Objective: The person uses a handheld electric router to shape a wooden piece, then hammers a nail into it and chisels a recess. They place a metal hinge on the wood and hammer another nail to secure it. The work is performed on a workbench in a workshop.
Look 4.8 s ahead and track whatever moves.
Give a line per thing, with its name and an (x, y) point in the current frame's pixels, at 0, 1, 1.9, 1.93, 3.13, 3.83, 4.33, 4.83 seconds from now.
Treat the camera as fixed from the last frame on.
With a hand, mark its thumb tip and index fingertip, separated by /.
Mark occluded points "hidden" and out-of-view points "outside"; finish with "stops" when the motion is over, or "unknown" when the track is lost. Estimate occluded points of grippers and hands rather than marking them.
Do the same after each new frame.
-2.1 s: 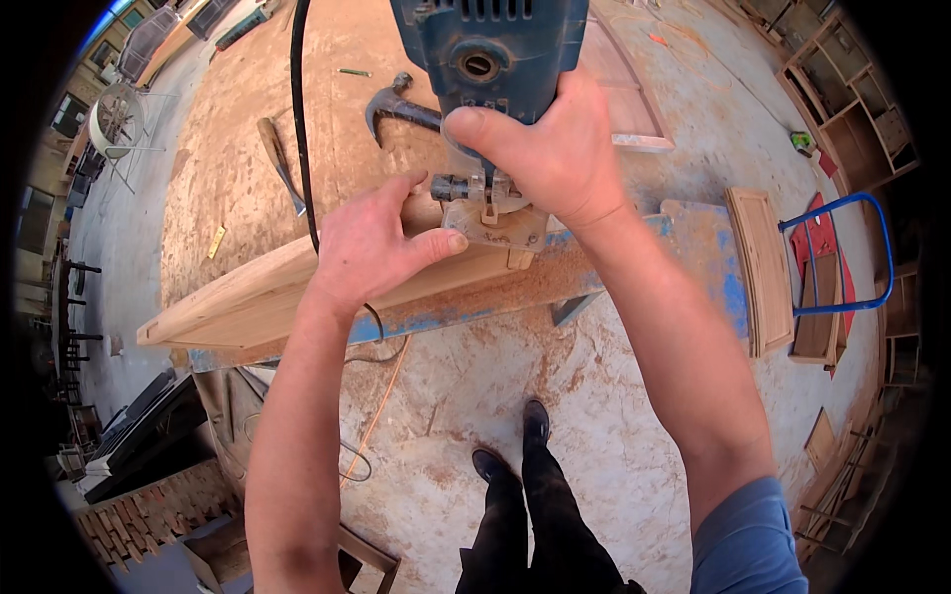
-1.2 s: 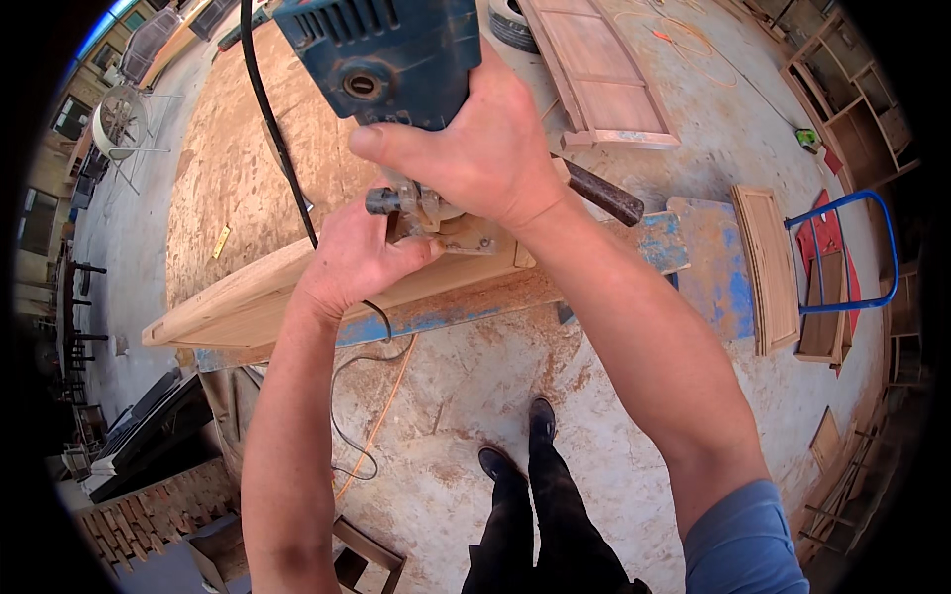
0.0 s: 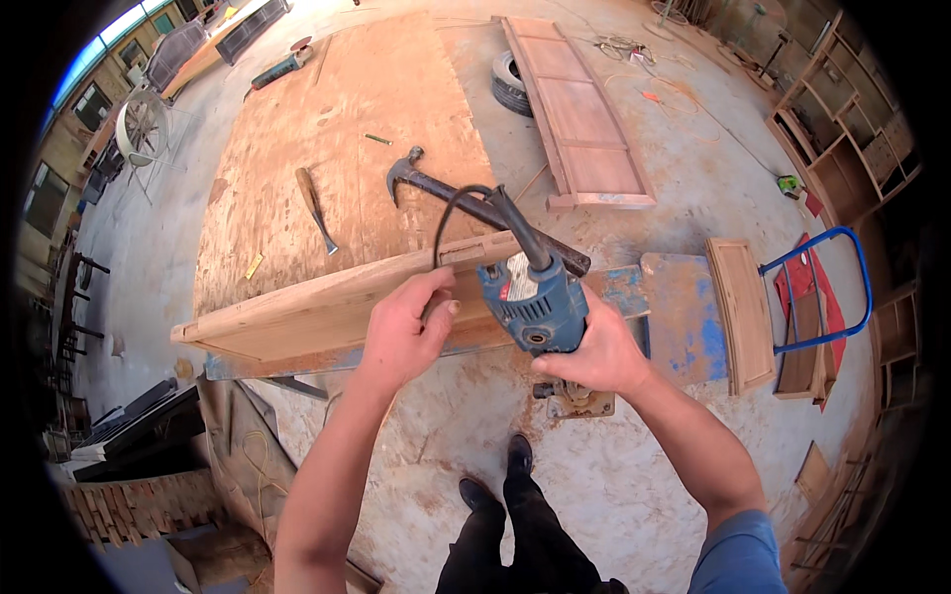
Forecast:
blue handheld electric router: (544, 319) (477, 527) (256, 516) (244, 509) (235, 220) (222, 218) stops
wooden-handled chisel: (315, 209) (315, 209) (315, 209) (315, 209) (315, 209) (335, 207) (249, 217) (284, 232)
claw hammer with dark handle: (478, 208) (478, 208) (478, 208) (478, 208) (478, 208) (478, 208) (478, 208) (476, 228)
left hand: (452, 315)/(447, 272) (466, 549)/(452, 510) (264, 539)/(277, 517) (251, 532)/(266, 512) (230, 251)/(219, 234) (218, 257)/(209, 235) (268, 255)/(265, 241) (347, 259)/(338, 245)
right hand: (535, 363)/(549, 295) (513, 536)/(476, 507) (260, 524)/(240, 521) (248, 520)/(225, 516) (337, 323)/(343, 273) (340, 232)/(355, 220) (248, 238)/(267, 227) (534, 254)/(546, 243)

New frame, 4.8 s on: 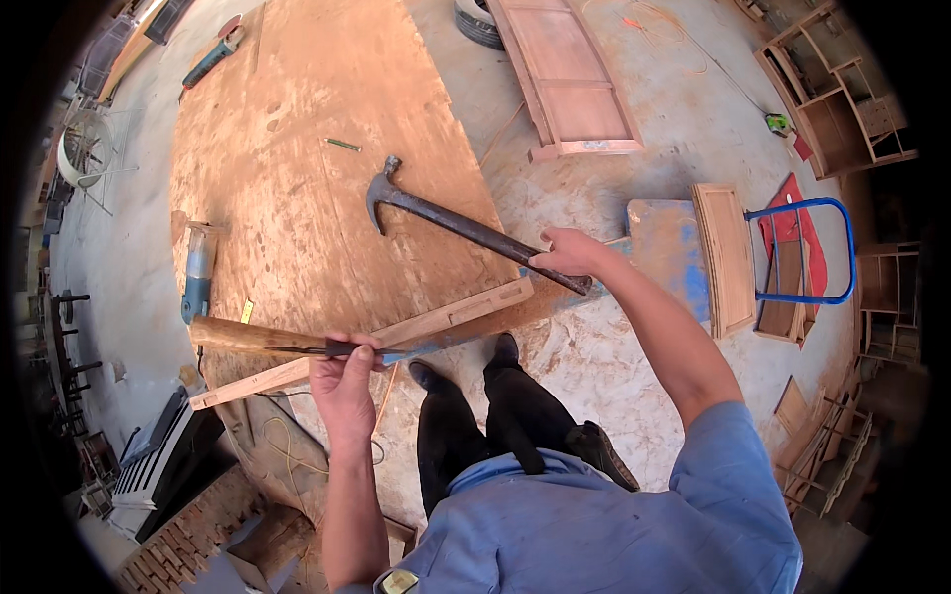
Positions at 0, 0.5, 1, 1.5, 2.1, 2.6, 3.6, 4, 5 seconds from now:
wooden-handled chisel: (290, 343) (378, 322) (399, 337) (399, 339) (392, 340) (392, 337) (404, 336) (409, 327) hidden
claw hammer with dark handle: (468, 229) (477, 202) (643, 242) (649, 313) (646, 316) (647, 316) (652, 253) (568, 271) (611, 286)
left hand: (361, 347)/(347, 333) (449, 318)/(439, 301) (458, 321)/(446, 306) (468, 316)/(461, 306) (465, 317)/(458, 307) (466, 315)/(459, 307) (472, 314)/(466, 307) (476, 317)/(472, 310) (483, 314)/(479, 299)
right hand: (533, 262)/(542, 240) (551, 259)/(567, 251) (627, 284)/(638, 283) (647, 336)/(657, 341) (645, 342)/(656, 345) (647, 340)/(657, 344) (653, 307)/(653, 286) (639, 311)/(617, 238) (660, 324)/(628, 253)

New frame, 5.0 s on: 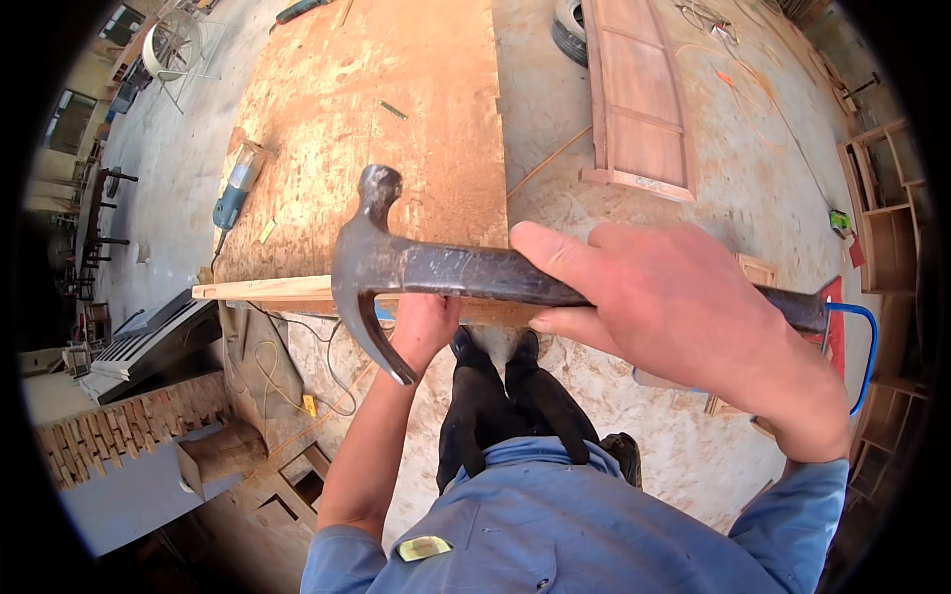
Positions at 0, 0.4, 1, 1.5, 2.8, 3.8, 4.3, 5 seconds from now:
wooden-handled chisel: hidden hidden (331, 293) (332, 292) (356, 269) (331, 268) (338, 260) (349, 239)
claw hammer with dark handle: (528, 276) (542, 271) (615, 315) (607, 329) (561, 264) (519, 254) (602, 309) (596, 308)
left hand: (455, 293)/(456, 278) (450, 290)/(453, 277) (399, 284)/(397, 288) (401, 284)/(400, 285) (413, 284)/(405, 287) (404, 281)/(398, 285) (403, 270)/(401, 265) (410, 268)/(409, 266)
right hand: (562, 328)/(537, 242) (594, 323)/(562, 242) (620, 354)/(619, 316) (610, 363)/(611, 330) (574, 307)/(572, 245) (553, 301)/(548, 245) (608, 340)/(608, 308) (601, 339)/(600, 305)

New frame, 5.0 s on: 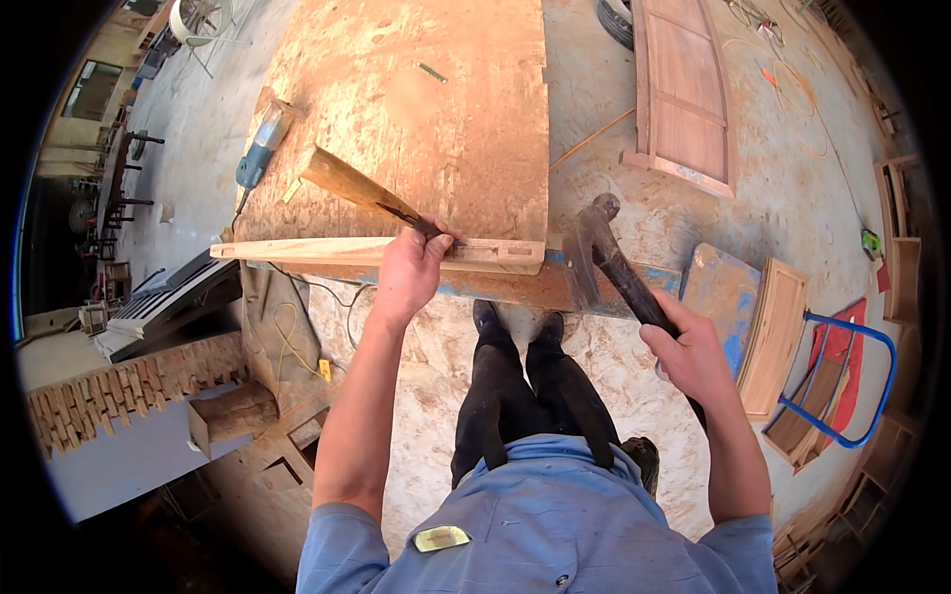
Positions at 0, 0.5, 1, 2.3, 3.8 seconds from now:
wooden-handled chisel: (379, 199) (422, 206) (434, 205) (428, 201) (408, 195)
claw hammer with dark handle: (639, 297) (562, 201) (539, 183) (607, 214) (611, 215)
left hand: (443, 235)/(442, 233) (456, 239)/(451, 238) (461, 244)/(455, 236) (469, 242)/(467, 238) (468, 238)/(471, 240)
right hand: (641, 332)/(643, 294) (599, 280)/(596, 189) (587, 270)/(575, 166) (635, 281)/(639, 203) (640, 287)/(648, 201)

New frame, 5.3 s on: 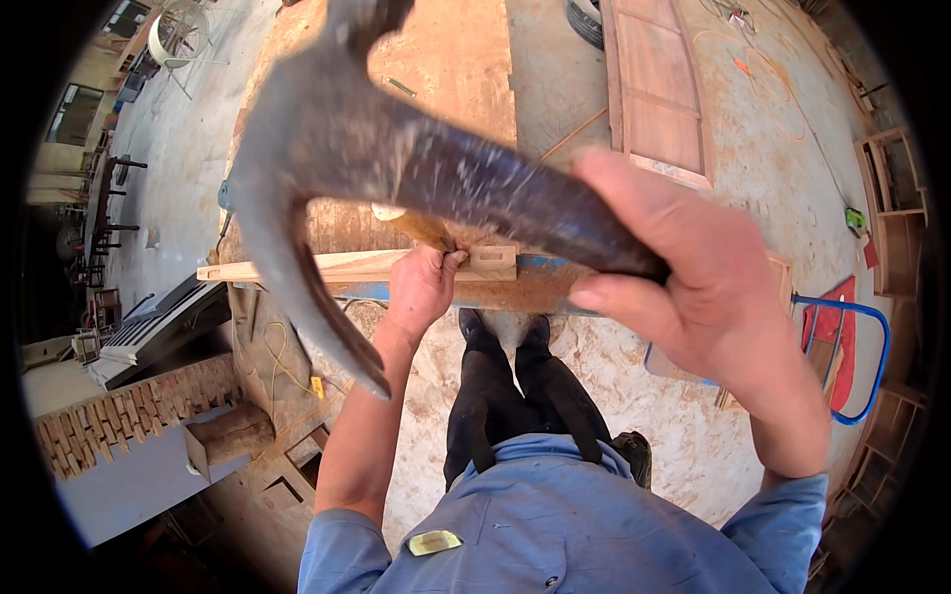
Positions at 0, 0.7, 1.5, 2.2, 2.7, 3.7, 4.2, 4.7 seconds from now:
wooden-handled chisel: (422, 229) (404, 248) (468, 240) (449, 242) (320, 228) (334, 246) (332, 241) (336, 237)
claw hammer with dark handle: (528, 200) (552, 224) (606, 280) (579, 352) stops
left hand: (458, 255)/(450, 251) (456, 261)/(456, 255) (455, 259)/(464, 253) (449, 261)/(455, 259) (397, 250)/(397, 246) (410, 260)/(409, 262) stops
right hand: (586, 293)/(568, 179) (596, 293)/(589, 209) (607, 310)/(604, 269) (571, 330)/(552, 331) stops

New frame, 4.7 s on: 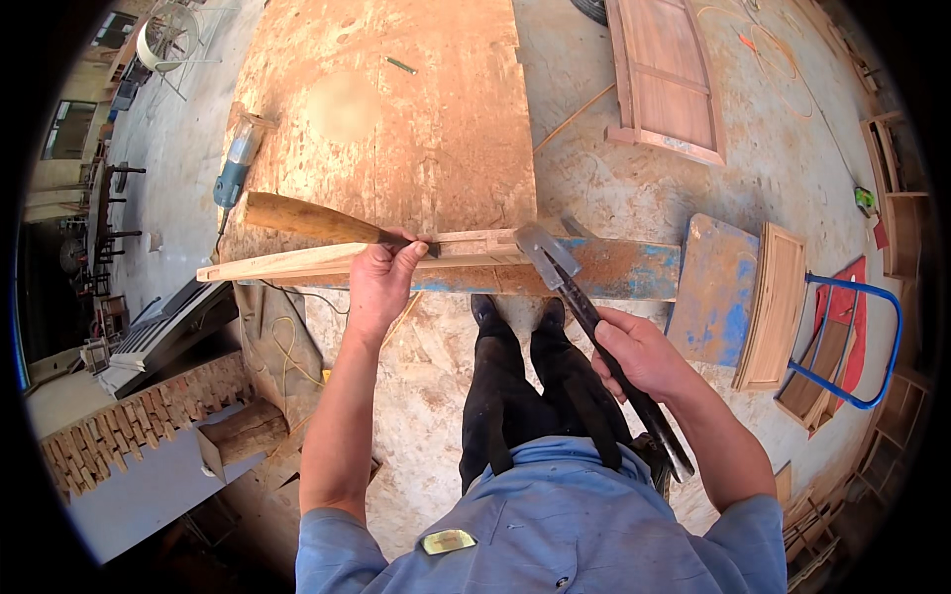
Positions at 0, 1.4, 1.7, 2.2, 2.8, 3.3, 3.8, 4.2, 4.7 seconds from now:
wooden-handled chisel: (339, 226) (383, 216) (341, 240) (299, 353) (454, 309) (536, 331) (484, 340) (472, 337) (465, 335)
claw hammer with dark handle: (600, 339) (496, 184) (525, 110) (519, 147) (508, 132) stops
left hand: (421, 245)/(418, 244) (438, 248)/(431, 245) (424, 248)/(423, 247) (348, 278)/(340, 269) (401, 228)/(408, 216) (433, 275)/(422, 230) (455, 277)/(427, 243) stops
right hand: (596, 324)/(574, 314) (561, 265)/(549, 175) (540, 159)/(557, 128) (490, 158)/(499, 143) (487, 332)/(438, 353) (516, 401)/(532, 379) (464, 403)/(495, 371) (461, 403)/(486, 366) (454, 399)/(480, 362)

